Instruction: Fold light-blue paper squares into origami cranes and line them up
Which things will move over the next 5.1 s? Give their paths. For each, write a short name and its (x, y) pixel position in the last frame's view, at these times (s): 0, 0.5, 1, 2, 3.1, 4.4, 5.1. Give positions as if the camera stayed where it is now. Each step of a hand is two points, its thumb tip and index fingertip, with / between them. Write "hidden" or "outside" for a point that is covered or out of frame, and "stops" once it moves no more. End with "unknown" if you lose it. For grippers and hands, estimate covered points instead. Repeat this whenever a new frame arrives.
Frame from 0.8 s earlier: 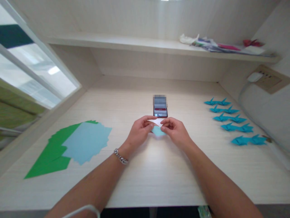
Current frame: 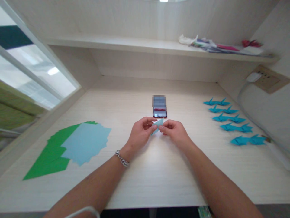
light-blue folded origami paper: (158, 125) (159, 125) (158, 126) (159, 131) stops
left hand: (159, 127)/(157, 121) (158, 128)/(157, 122) (158, 126)/(157, 122) (158, 129)/(158, 128) stops
right hand: (159, 128)/(161, 130) (161, 125)/(161, 121) (160, 126)/(159, 122) (160, 130)/(160, 127) stops

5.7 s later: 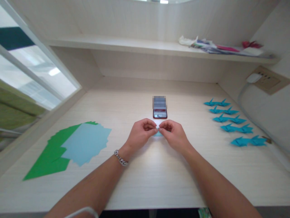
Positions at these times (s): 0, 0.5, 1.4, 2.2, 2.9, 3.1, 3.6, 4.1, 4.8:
light-blue folded origami paper: (158, 133) (159, 132) (158, 126) (159, 131) stops
left hand: (159, 130)/(156, 127) (158, 130)/(156, 126) (155, 124)/(155, 120) (157, 130)/(158, 129) (158, 130)/(158, 127) (158, 128)/(158, 127) (157, 128)/(155, 126) (157, 128)/(154, 125) (158, 127)/(160, 130)

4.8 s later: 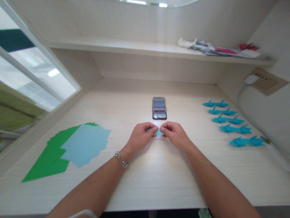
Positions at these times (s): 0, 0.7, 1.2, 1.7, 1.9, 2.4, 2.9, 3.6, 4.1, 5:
light-blue folded origami paper: (159, 132) (161, 127) (159, 123) (158, 123) (158, 123) (158, 123) (158, 121) (160, 122) (161, 121) (159, 124)
left hand: (158, 128)/(159, 131) (159, 127)/(160, 128) (158, 127)/(157, 126) (157, 126)/(155, 125) (156, 125)/(155, 124) (157, 126)/(156, 126) (157, 128)/(158, 126) stops
right hand: (161, 129)/(161, 132) (166, 120)/(167, 117) (160, 126)/(160, 125) stops

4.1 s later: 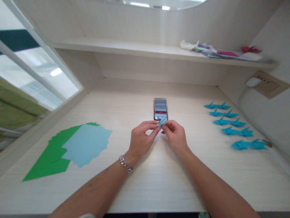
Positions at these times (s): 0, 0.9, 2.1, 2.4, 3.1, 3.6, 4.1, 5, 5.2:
light-blue folded origami paper: (162, 122) (160, 125) (159, 128) (159, 130) (156, 129) (160, 126) (159, 127) (159, 131) (159, 131)
left hand: (160, 129)/(161, 127) (158, 127)/(159, 126) (161, 131)/(158, 125) (160, 128)/(159, 129) (160, 132)/(158, 126) (160, 129)/(158, 129) (162, 131)/(162, 133) stops

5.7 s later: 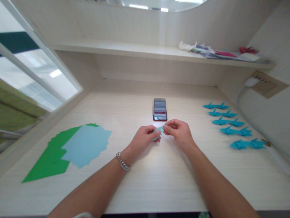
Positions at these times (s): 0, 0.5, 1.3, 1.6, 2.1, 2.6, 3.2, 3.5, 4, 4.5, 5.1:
left hand: (162, 132)/(161, 138) (163, 131)/(161, 137) (162, 131)/(161, 137) (161, 131)/(161, 137) (164, 134)/(163, 138) (163, 133)/(162, 139) (160, 130)/(158, 135) (156, 126)/(154, 130) (152, 121)/(151, 129) (160, 130)/(157, 127) (159, 132)/(158, 130)
right hand: (163, 127)/(165, 126) (159, 132)/(162, 133) (163, 126)/(164, 128) (166, 123)/(166, 127) (160, 129)/(162, 130) (163, 127)/(163, 132) (164, 126)/(165, 128) (162, 127)/(164, 129) (162, 126)/(161, 126) (161, 127)/(163, 124) (161, 132)/(161, 129)

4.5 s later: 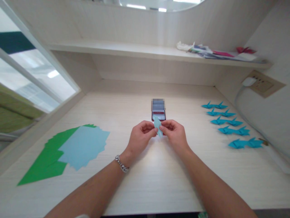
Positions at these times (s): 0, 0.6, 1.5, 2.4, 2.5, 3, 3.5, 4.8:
light-blue folded origami paper: (158, 126) (158, 132) (158, 132) (157, 132) (156, 130) (157, 127) (158, 131) (156, 135)
left hand: (158, 130)/(155, 128) (157, 132)/(157, 130) (158, 133)/(158, 130) (158, 132)/(151, 127) (157, 130)/(150, 125) (156, 129)/(155, 125) (158, 132)/(157, 130) (157, 130)/(157, 129)
right hand: (160, 127)/(161, 125) (159, 132)/(160, 130) (159, 132)/(159, 131) (157, 131)/(165, 129) (158, 129)/(163, 127) (157, 129)/(155, 127) (159, 131)/(158, 127) (158, 132)/(160, 129)

